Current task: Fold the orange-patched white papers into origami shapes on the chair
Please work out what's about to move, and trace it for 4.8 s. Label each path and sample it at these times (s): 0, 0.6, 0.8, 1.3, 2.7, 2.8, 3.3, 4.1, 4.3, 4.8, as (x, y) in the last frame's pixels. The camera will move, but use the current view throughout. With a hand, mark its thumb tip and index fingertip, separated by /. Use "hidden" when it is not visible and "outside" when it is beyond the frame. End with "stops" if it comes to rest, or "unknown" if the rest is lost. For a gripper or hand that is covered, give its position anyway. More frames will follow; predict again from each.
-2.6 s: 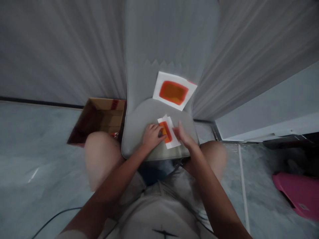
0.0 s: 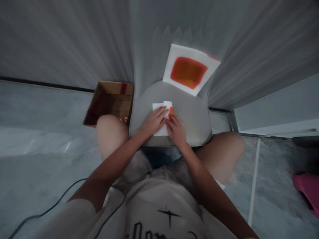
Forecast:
small folded white paper with orange patch: (162, 119) (163, 119) (163, 119) (163, 119) (163, 118) (163, 119) (167, 123) (168, 125) stops
left hand: (165, 118)/(169, 110) (169, 122)/(168, 111) (169, 122)/(168, 111) (169, 124)/(169, 111) (167, 128)/(168, 115) (165, 125)/(167, 118) (168, 128)/(172, 125) (169, 119)/(169, 111) (169, 117)/(168, 109) (165, 117)/(169, 111)
right hand: (167, 124)/(164, 119) (172, 125)/(167, 119) (172, 126)/(168, 120) (172, 127)/(169, 119) (171, 115)/(172, 110) (170, 117)/(171, 112) (173, 110)/(171, 109) (174, 112)/(168, 110) (173, 115)/(168, 112) (172, 118)/(167, 116)

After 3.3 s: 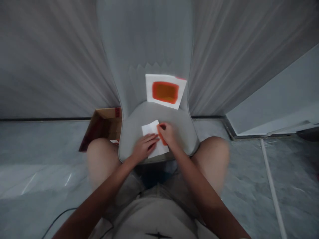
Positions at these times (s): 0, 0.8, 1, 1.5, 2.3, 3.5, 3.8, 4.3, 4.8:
left hand: (155, 143)/(160, 140) (156, 134)/(156, 127) (156, 132)/(154, 125) (152, 133)/(156, 127) (155, 134)/(156, 126) (156, 138)/(161, 129) (156, 133)/(159, 129) (157, 135)/(154, 133) (147, 133)/(143, 133)
right hand: (159, 125)/(158, 125) (160, 127)/(155, 126) (159, 129)/(155, 128) (159, 133)/(155, 131) (158, 133)/(156, 132) (159, 137)/(158, 132) (160, 134)/(158, 132) (165, 130)/(162, 130) (162, 144)/(158, 136)

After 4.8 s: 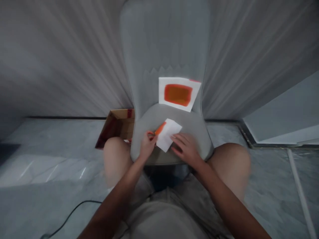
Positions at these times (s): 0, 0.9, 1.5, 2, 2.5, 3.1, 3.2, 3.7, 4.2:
small folded white paper with orange patch: (167, 135) (158, 132) (163, 136) stops
left hand: (158, 134)/(154, 134) (151, 134)/(146, 137) (163, 140)/(162, 147) (156, 136)/(158, 142) (159, 139)/(161, 145) (160, 140)/(162, 143) (161, 141)/(163, 144) (162, 147)/(163, 147) (166, 149)/(164, 149)
right hand: (173, 146)/(169, 137) (164, 146)/(164, 151) (162, 146)/(161, 151) (159, 149)/(159, 155) (159, 151)/(161, 149) (170, 149)/(167, 147) (169, 148)/(168, 147) (165, 145)/(167, 147) (166, 144)/(167, 144)

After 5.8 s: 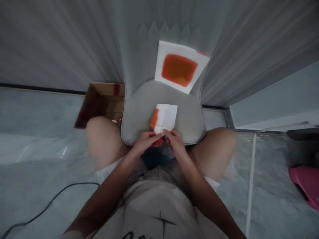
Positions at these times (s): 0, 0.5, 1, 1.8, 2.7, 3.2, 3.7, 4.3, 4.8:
right hand: (164, 129)/(167, 135) (163, 129)/(167, 136) (165, 127)/(168, 137) (168, 127)/(169, 136) (163, 129)/(165, 136) (162, 132)/(164, 137) (161, 133)/(163, 138) stops

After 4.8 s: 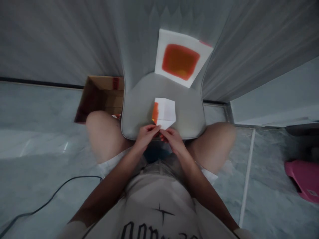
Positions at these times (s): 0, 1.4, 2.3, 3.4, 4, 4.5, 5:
left hand: (162, 125)/(160, 129) (161, 125)/(159, 131) (162, 126)/(160, 131) (158, 121)/(158, 125) (154, 121)/(153, 125) (158, 105)/(154, 106) (158, 104)/(156, 103)
right hand: (160, 128)/(161, 133) (161, 128)/(160, 132) (167, 125)/(170, 134) (173, 126)/(172, 131) (174, 127)/(172, 134) (158, 126)/(156, 121) (158, 125)/(157, 118)

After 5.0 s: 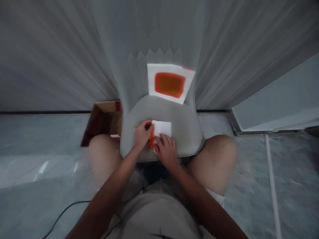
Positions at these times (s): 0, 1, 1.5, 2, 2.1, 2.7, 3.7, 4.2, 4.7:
left hand: (154, 124)/(153, 123) (152, 125)/(152, 124) (152, 124)/(153, 123) (152, 122)/(153, 123) (152, 121)/(153, 122) (152, 128)/(155, 126) (158, 123)/(158, 123) (160, 126)/(157, 127) (163, 125)/(161, 124)
right hand: (156, 144)/(155, 137) (159, 133)/(155, 130) (160, 133)/(155, 130) (160, 133)/(155, 130) (160, 133)/(155, 130) (160, 133)/(155, 129) (162, 131)/(157, 129) (167, 127)/(162, 123) (162, 122)/(160, 122)

